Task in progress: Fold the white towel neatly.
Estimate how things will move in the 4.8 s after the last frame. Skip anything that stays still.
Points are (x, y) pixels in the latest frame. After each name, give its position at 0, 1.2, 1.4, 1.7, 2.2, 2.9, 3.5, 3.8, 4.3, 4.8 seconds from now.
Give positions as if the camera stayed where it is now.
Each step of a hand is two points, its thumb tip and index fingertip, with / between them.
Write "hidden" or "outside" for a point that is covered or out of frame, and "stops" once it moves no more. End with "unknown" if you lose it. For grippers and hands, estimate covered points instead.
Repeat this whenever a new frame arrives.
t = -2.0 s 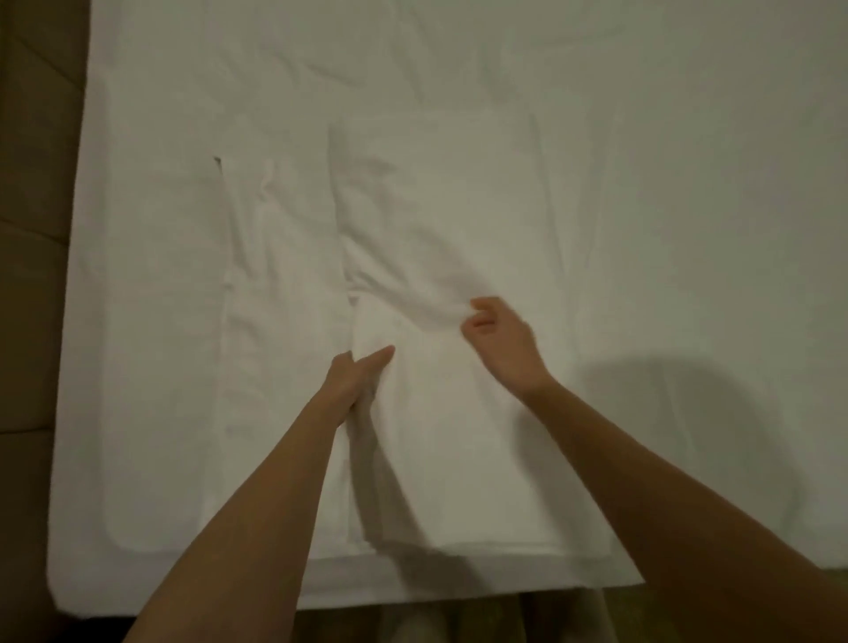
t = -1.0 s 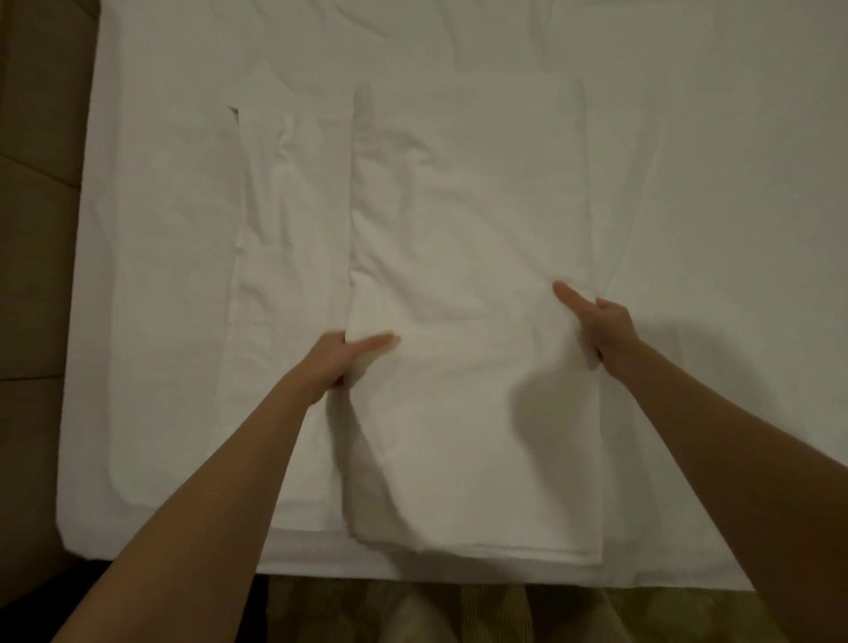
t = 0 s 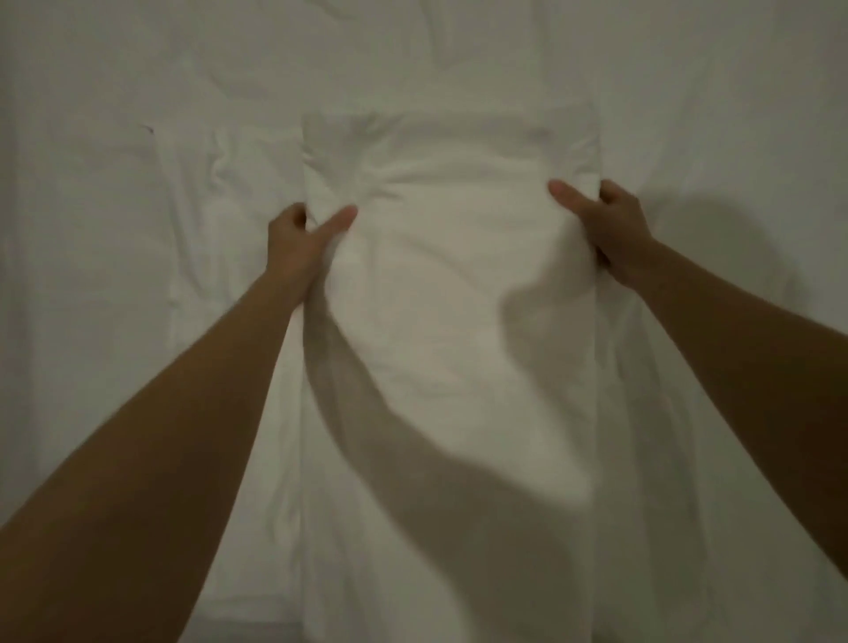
large white towel: (424, 384) (107, 415) (152, 418) (159, 408) (231, 364) (246, 433) (51, 290) (168, 232) (205, 220) (198, 208)
left hand: (356, 211)/(339, 213) outside/(7, 383) (38, 408)/(28, 400) (70, 421)/(83, 416) (175, 430)/(187, 419) (211, 587)/(143, 545) outside (125, 220)/(67, 172) (93, 169)/(18, 185) (61, 180)/(67, 228)
right hand: (545, 186)/(557, 193) (34, 399)/(104, 354) (244, 379)/(282, 377) (219, 440)/(255, 424) (315, 354)/(345, 339) (417, 491)/(460, 419) outside/(127, 18) (163, 164)/(170, 106) (243, 112)/(329, 103) (190, 55)/(264, 54)

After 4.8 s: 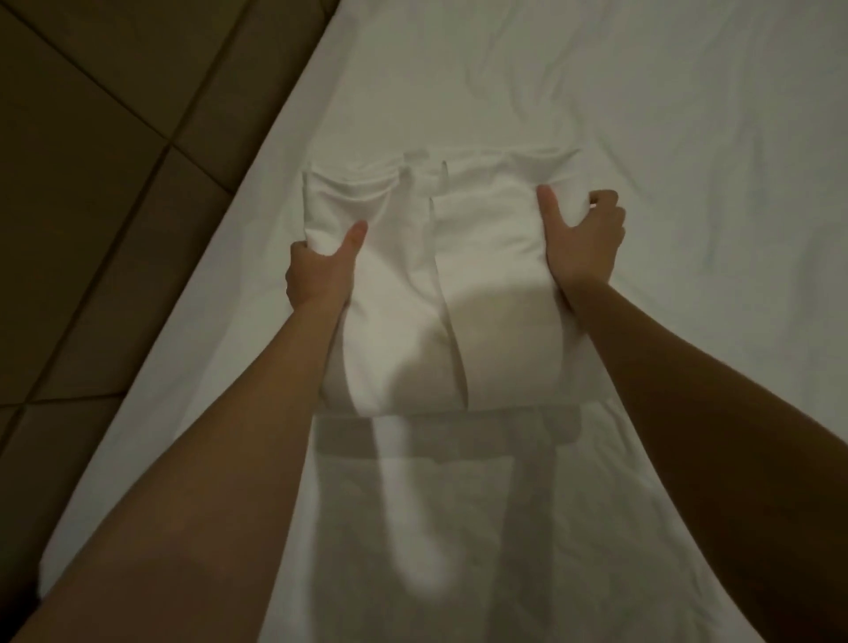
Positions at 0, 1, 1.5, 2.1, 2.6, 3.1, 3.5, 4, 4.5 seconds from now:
large white towel: (453, 289) (503, 514) hidden hidden hidden hidden hidden hidden outside
left hand: (362, 220)/(317, 244) (390, 481)/(355, 457) unknown
right hand: (542, 186)/(579, 200) (648, 534)/(640, 511) unknown

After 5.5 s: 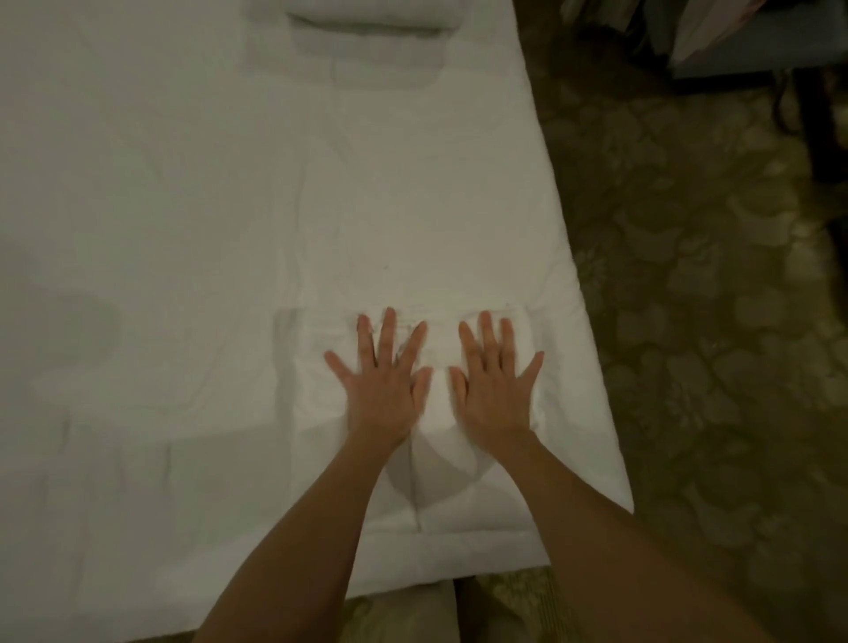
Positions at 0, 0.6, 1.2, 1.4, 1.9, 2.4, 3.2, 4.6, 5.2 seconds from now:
folded white towel: (375, 13) (375, 13) (375, 13) (375, 13) (375, 13) (375, 13) outside (395, 239) (395, 219)
left hand: (423, 367)/(414, 327) (436, 261)/(419, 244) outside unknown
right hand: (455, 368)/(469, 326) (619, 263)/(613, 215) outside outside outside outside outside (385, 164)/(374, 156) (420, 146)/(392, 120)

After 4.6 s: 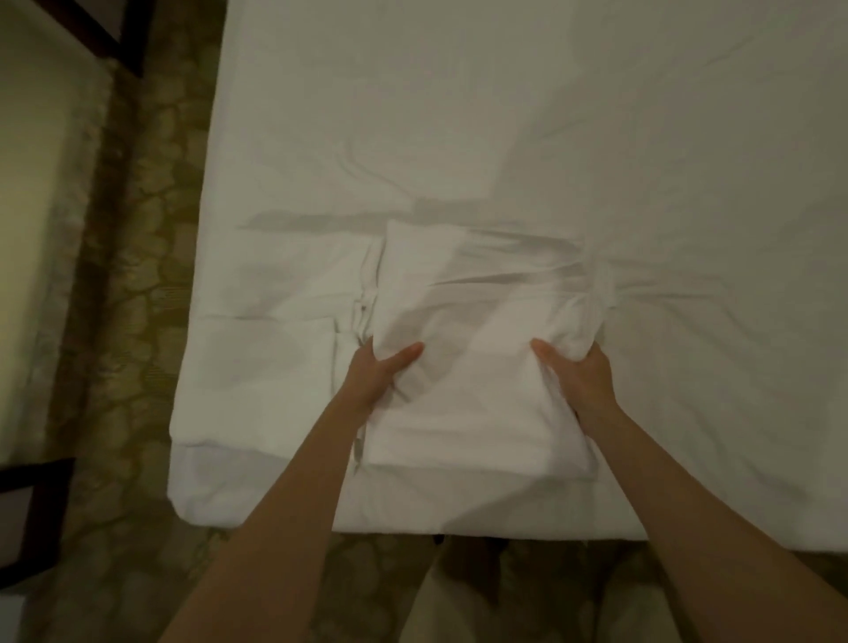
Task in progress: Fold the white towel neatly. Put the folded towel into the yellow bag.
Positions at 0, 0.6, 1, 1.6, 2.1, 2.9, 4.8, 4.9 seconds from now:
folded white towel: (480, 347) (490, 349) (508, 338) (225, 323) outside outside outside outside
left hand: (425, 346)/(405, 334) (435, 355)/(413, 334) (459, 328)/(433, 277) unknown
right hand: (538, 341)/(562, 333) (555, 381)/(596, 356) (579, 353)/(592, 364) (444, 241)/(407, 285) unknown

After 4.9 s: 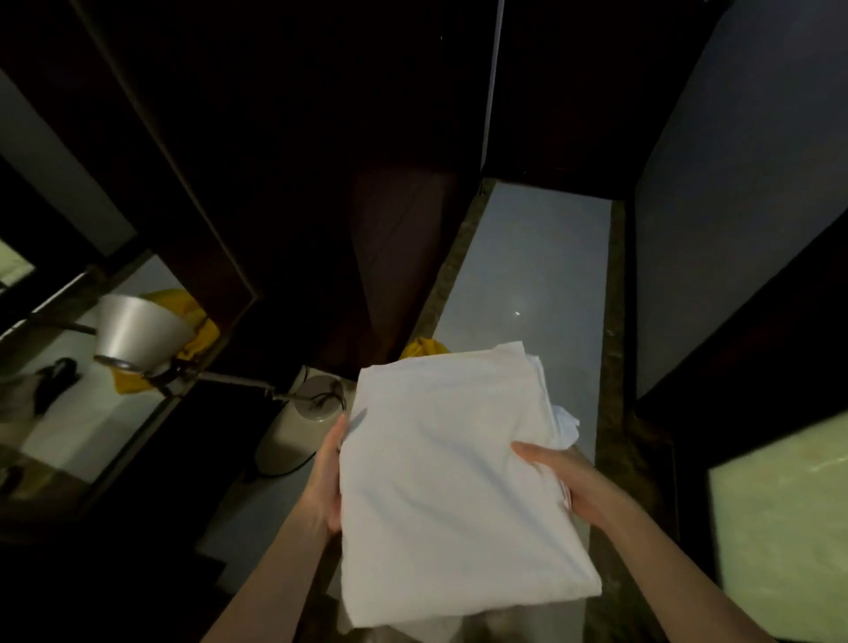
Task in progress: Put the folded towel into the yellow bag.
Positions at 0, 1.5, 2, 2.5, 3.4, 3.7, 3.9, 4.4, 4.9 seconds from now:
folded white towel: (460, 484) (472, 361) (472, 362) (471, 363) (466, 370) (474, 397) (480, 400) (456, 413) (454, 414)
yellow drawstring bag: (423, 349) (423, 349) (435, 376) (457, 422) (482, 426) (490, 433) (491, 427) (491, 427) (489, 420)
left hand: (364, 414)/(400, 422) (417, 380)/(418, 384) unknown
right hand: (509, 449)/(511, 434) (490, 351)/(479, 350) unknown

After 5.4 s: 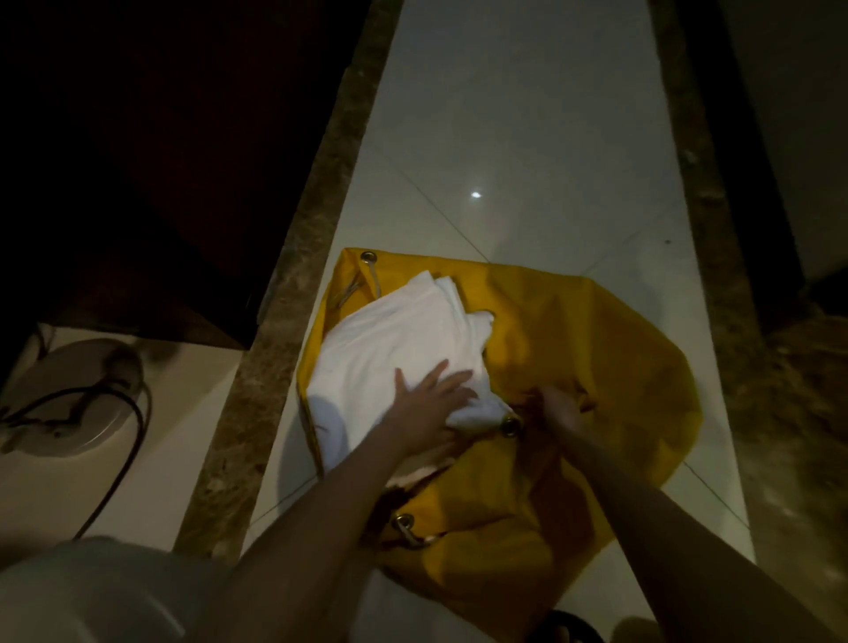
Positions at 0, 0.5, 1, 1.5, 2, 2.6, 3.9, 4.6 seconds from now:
folded white towel: (398, 371) (399, 375) (397, 376) (397, 373) (386, 374) (403, 377) (402, 427) (394, 393)
yellow drawstring bag: (517, 431) (507, 444) (508, 449) (518, 441) (512, 438) (518, 441) (520, 431) (495, 396)
left hand: (457, 431)/(473, 389) (462, 435)/(458, 385) (453, 423)/(451, 390) (455, 385)/(455, 373) (468, 357)/(469, 377) (392, 309)/(391, 305) (395, 349)/(381, 344) (299, 248)/(334, 255)
right hand: (542, 388)/(524, 398) (502, 423)/(506, 419) (512, 418)/(519, 403) (492, 382)/(510, 380) (491, 342)/(500, 361) (478, 343)/(506, 346) (505, 313)/(534, 317) (502, 282)/(513, 293)

